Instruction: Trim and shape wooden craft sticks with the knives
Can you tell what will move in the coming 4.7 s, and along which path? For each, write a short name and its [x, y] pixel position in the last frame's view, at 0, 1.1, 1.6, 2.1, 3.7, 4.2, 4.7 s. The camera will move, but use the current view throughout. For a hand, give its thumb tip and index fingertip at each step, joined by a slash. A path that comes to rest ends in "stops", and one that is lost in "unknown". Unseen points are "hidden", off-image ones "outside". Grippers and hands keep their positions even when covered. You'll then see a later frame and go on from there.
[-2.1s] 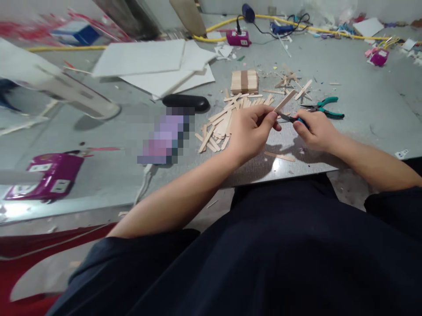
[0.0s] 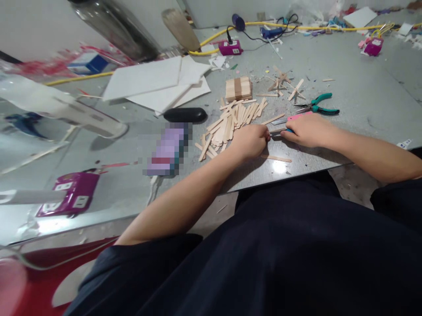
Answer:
blue utility knife: [288, 132] [310, 112] [300, 117] [309, 91] [302, 101] [299, 106] [299, 107]
wooden craft stick: [274, 133] hidden hidden [234, 82] hidden hidden hidden
right hand: [279, 134]/[292, 138] [290, 117]/[296, 118] [294, 124]/[293, 121] [298, 95]/[304, 98] [290, 106]/[299, 108] [286, 110]/[295, 114] [284, 118]/[292, 118]

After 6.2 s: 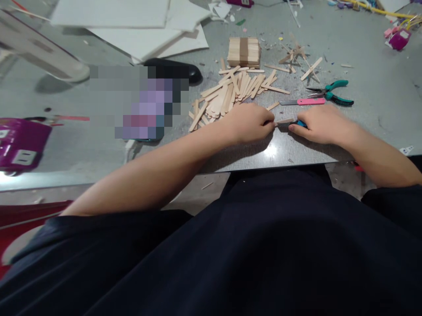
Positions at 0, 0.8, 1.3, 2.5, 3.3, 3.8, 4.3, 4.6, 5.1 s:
blue utility knife: [299, 124] [299, 125] [299, 125] [297, 125] [295, 125] [302, 109] [318, 117] [323, 119] [314, 126]
wooden craft stick: [282, 122] [282, 126] [282, 125] [280, 122] [277, 121] [284, 92] [304, 114] [309, 119] [298, 133]
left hand: [271, 125]/[268, 133] [272, 128]/[269, 135] [272, 128]/[268, 135] [271, 129]/[266, 136] [271, 127]/[264, 138] [280, 114]/[267, 124] [298, 139]/[281, 139] [304, 146]/[281, 141] [303, 124]/[279, 133]
right hand: [288, 127]/[302, 130] [287, 131]/[301, 131] [288, 129]/[302, 131] [284, 129]/[298, 129] [281, 128]/[297, 127] [286, 113]/[297, 105] [288, 123]/[303, 111] [290, 120]/[303, 110] [288, 138]/[302, 121]

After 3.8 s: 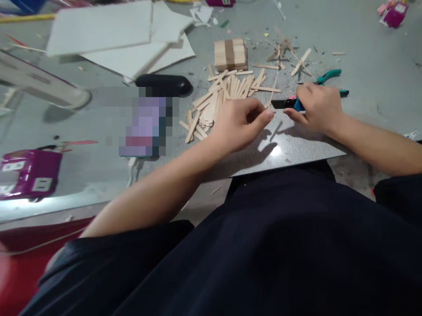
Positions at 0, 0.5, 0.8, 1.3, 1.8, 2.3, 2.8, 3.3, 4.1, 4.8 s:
blue utility knife: [296, 104] [313, 111] [318, 113] [310, 121] [314, 95] [313, 87] [300, 108] [292, 119] stops
wooden craft stick: [274, 90] [293, 112] [298, 117] [294, 130] [269, 126] [275, 120] stops
left hand: [272, 113]/[261, 125] [290, 139]/[273, 140] [296, 146]/[273, 142] [293, 123]/[271, 134] [263, 115]/[254, 127] [263, 124]/[263, 131] stops
right hand: [280, 111]/[291, 101] [283, 121]/[298, 106] [284, 118]/[298, 106] [284, 137]/[298, 116] [286, 96]/[289, 114] [287, 96]/[279, 104] [285, 111]/[298, 113] [279, 122]/[295, 125] stops

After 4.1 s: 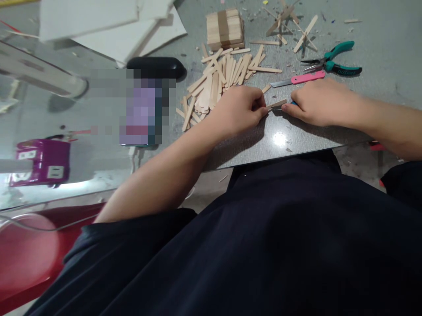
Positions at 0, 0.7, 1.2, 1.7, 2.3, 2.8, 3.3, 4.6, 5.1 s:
blue utility knife: [293, 104] [294, 103] [293, 104] [293, 104] [291, 107] [291, 107] [293, 101] [316, 87] [319, 97]
wooden craft stick: [276, 105] [276, 106] [276, 106] [275, 105] [272, 105] [272, 103] [271, 95] [288, 88] [293, 109]
left hand: [263, 112]/[260, 115] [263, 112]/[263, 114] [264, 112]/[263, 116] [267, 115]/[263, 118] [267, 118]/[262, 121] [267, 118]/[261, 120] [267, 109]/[262, 113] [291, 112]/[265, 118] [284, 120]/[263, 123]
right hand: [280, 108]/[299, 113] [280, 108]/[299, 113] [281, 108]/[298, 113] [281, 110]/[299, 112] [278, 114]/[297, 111] [277, 113]/[293, 111] [280, 105]/[295, 99] [289, 104]/[298, 83] [297, 121]/[306, 92]

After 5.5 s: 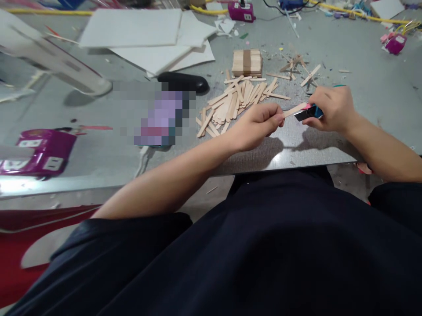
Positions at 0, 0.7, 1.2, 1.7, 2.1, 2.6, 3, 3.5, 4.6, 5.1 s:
blue utility knife: [316, 111] [318, 113] [318, 122] [301, 124] [299, 124] [299, 125] [297, 126] [296, 125] [295, 125] [311, 110]
wooden craft stick: [294, 111] [295, 117] [292, 116] [283, 125] [282, 125] [282, 126] [283, 127] [281, 124] [279, 122] [297, 112]
left hand: [292, 119]/[276, 127] [293, 123]/[281, 128] [286, 125]/[278, 126] [272, 127]/[271, 129] [271, 126]/[272, 131] [272, 128]/[270, 133] [272, 132]/[269, 137] [271, 132]/[268, 134] [273, 130]/[268, 131] [287, 125]/[277, 128]
right hand: [295, 125]/[301, 107] [298, 120]/[294, 113] [294, 120]/[296, 113] [288, 128]/[300, 126] [286, 127]/[300, 126] [285, 129]/[299, 128] [283, 130]/[296, 130] [280, 130]/[297, 129] [280, 127]/[296, 127] [287, 118]/[298, 103]

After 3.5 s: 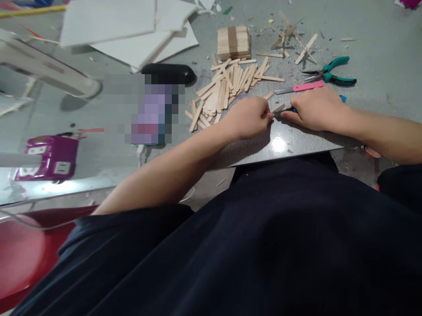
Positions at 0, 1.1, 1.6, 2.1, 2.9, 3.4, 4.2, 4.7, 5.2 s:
blue utility knife: [294, 110] [293, 109] [310, 90] [309, 100] [317, 89] [321, 72] [311, 99] [306, 112] [307, 117]
wooden craft stick: [278, 110] [276, 108] [291, 92] [297, 104] [288, 104] [286, 98] [282, 113] [276, 109] [277, 109]
left hand: [268, 119]/[265, 122] [270, 116]/[264, 118] [280, 109]/[270, 114] [282, 117]/[274, 124] [277, 120]/[263, 119] [276, 108]/[269, 111] [274, 115]/[270, 120] [269, 116]/[265, 120] [272, 115]/[273, 112]
right hand: [277, 116]/[296, 114] [277, 113]/[295, 112] [282, 102]/[295, 84] [286, 108]/[288, 95] [290, 91]/[305, 98] [296, 84]/[309, 81] unknown

